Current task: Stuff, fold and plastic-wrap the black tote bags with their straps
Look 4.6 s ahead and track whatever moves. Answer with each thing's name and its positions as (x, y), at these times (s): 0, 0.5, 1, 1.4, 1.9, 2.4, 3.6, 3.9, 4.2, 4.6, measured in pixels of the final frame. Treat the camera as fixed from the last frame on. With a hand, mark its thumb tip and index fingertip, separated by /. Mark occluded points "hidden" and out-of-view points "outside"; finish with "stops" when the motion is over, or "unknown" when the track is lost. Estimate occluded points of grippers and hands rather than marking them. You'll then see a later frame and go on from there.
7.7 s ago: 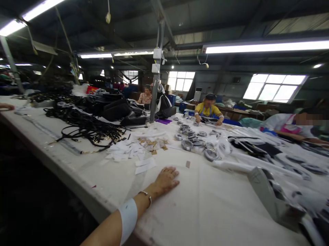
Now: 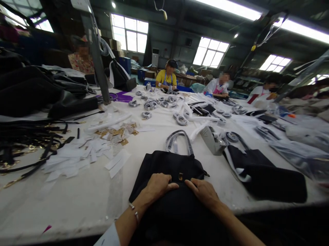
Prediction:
black tote bag: (174, 191) (177, 182) (175, 169) (172, 161) (180, 159) (176, 163) (176, 163) (176, 163) (173, 170) (175, 165)
brown hang tag with string: hidden hidden hidden (134, 128) (138, 127) (169, 136) (163, 143) (166, 142) (179, 149) (172, 142)
left hand: (178, 186)/(169, 184) (183, 176)/(177, 173) (175, 169)/(178, 169) (138, 131)/(137, 133) (142, 129)/(141, 131) (169, 134)/(170, 133) (166, 132)/(166, 134) (167, 134)/(167, 135) (160, 139)/(160, 142) (168, 139)/(169, 139)
right hand: (187, 181)/(193, 191) (187, 153)/(187, 152) (165, 151)/(163, 148) (167, 145)/(165, 144) (170, 141)/(165, 146) (179, 134)/(177, 131) (172, 139)/(172, 139) (178, 137)/(178, 141) (192, 130)/(190, 132) (169, 142)/(169, 140)

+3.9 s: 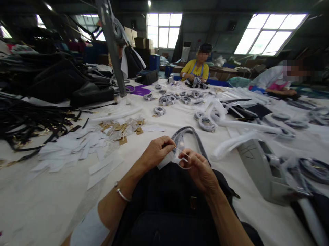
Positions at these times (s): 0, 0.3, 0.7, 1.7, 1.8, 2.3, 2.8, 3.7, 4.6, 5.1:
brown hang tag with string: (169, 159) (193, 173) (181, 158) (185, 167) (179, 150) (178, 160) (186, 145) (173, 149) (166, 138) (163, 149)
left hand: (174, 145)/(174, 145) (166, 147)/(165, 152) (175, 153)/(177, 153) (169, 152)/(166, 155) (172, 152)/(169, 155) (172, 153)/(173, 146) (174, 148)/(174, 145) (174, 149)/(179, 141) (169, 140)/(171, 139) (163, 147)/(166, 142)
right hand: (191, 155)/(191, 162) (222, 145)/(217, 148) (176, 158)/(177, 153) (186, 153)/(180, 149) (192, 150)/(180, 149) (179, 158)/(174, 151) (186, 151)/(186, 153) (178, 156)/(178, 153) (191, 148)/(187, 149) (198, 148)/(195, 145)

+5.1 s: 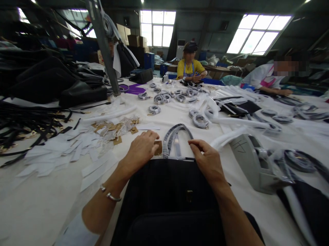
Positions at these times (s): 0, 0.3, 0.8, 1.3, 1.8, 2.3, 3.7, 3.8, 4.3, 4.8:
black tote bag: (174, 204) (176, 204) (176, 206) (177, 210) (177, 209) (178, 208) (181, 224) (185, 226) (192, 226) (191, 234)
left hand: (158, 145)/(161, 140) (171, 169)/(173, 165) (175, 158)/(175, 144) (177, 154)/(181, 147) (181, 184)/(187, 186) (177, 157)/(180, 158) (198, 170)/(205, 157) (204, 163)/(209, 157) (200, 154)/(205, 151) (198, 155)/(200, 145)
right hand: (192, 144)/(189, 142) (192, 161)/(184, 155) (188, 152)/(183, 148) (188, 161)/(184, 155) (209, 141)/(209, 143) (193, 153)/(189, 149) (199, 171)/(202, 173) (201, 166)/(204, 169) (210, 181)/(213, 183) (200, 183)/(205, 184)

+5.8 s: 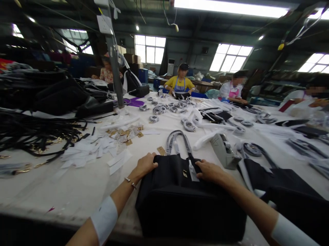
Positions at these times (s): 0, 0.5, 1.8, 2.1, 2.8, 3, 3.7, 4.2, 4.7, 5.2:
black tote bag: (182, 195) (178, 189) (177, 176) (177, 176) (176, 169) (176, 168) (176, 167) (175, 166) (170, 162) (170, 165)
left hand: (156, 164)/(157, 158) (169, 158)/(171, 150) (171, 144)/(169, 141) (163, 142)/(164, 137) (164, 139)/(169, 136) (166, 138)/(171, 137) (169, 138)/(169, 140) (167, 136)/(166, 139) (169, 135)/(168, 129) (167, 137)/(168, 136)
right hand: (199, 176)/(196, 166) (176, 164)/(173, 155) (194, 149)/(189, 142) (195, 147)/(190, 139) (185, 141)/(182, 137) (183, 138)/(181, 140) (178, 135)/(174, 129) (175, 137)/(174, 137) (172, 133)/(171, 134) (173, 137)/(173, 138)

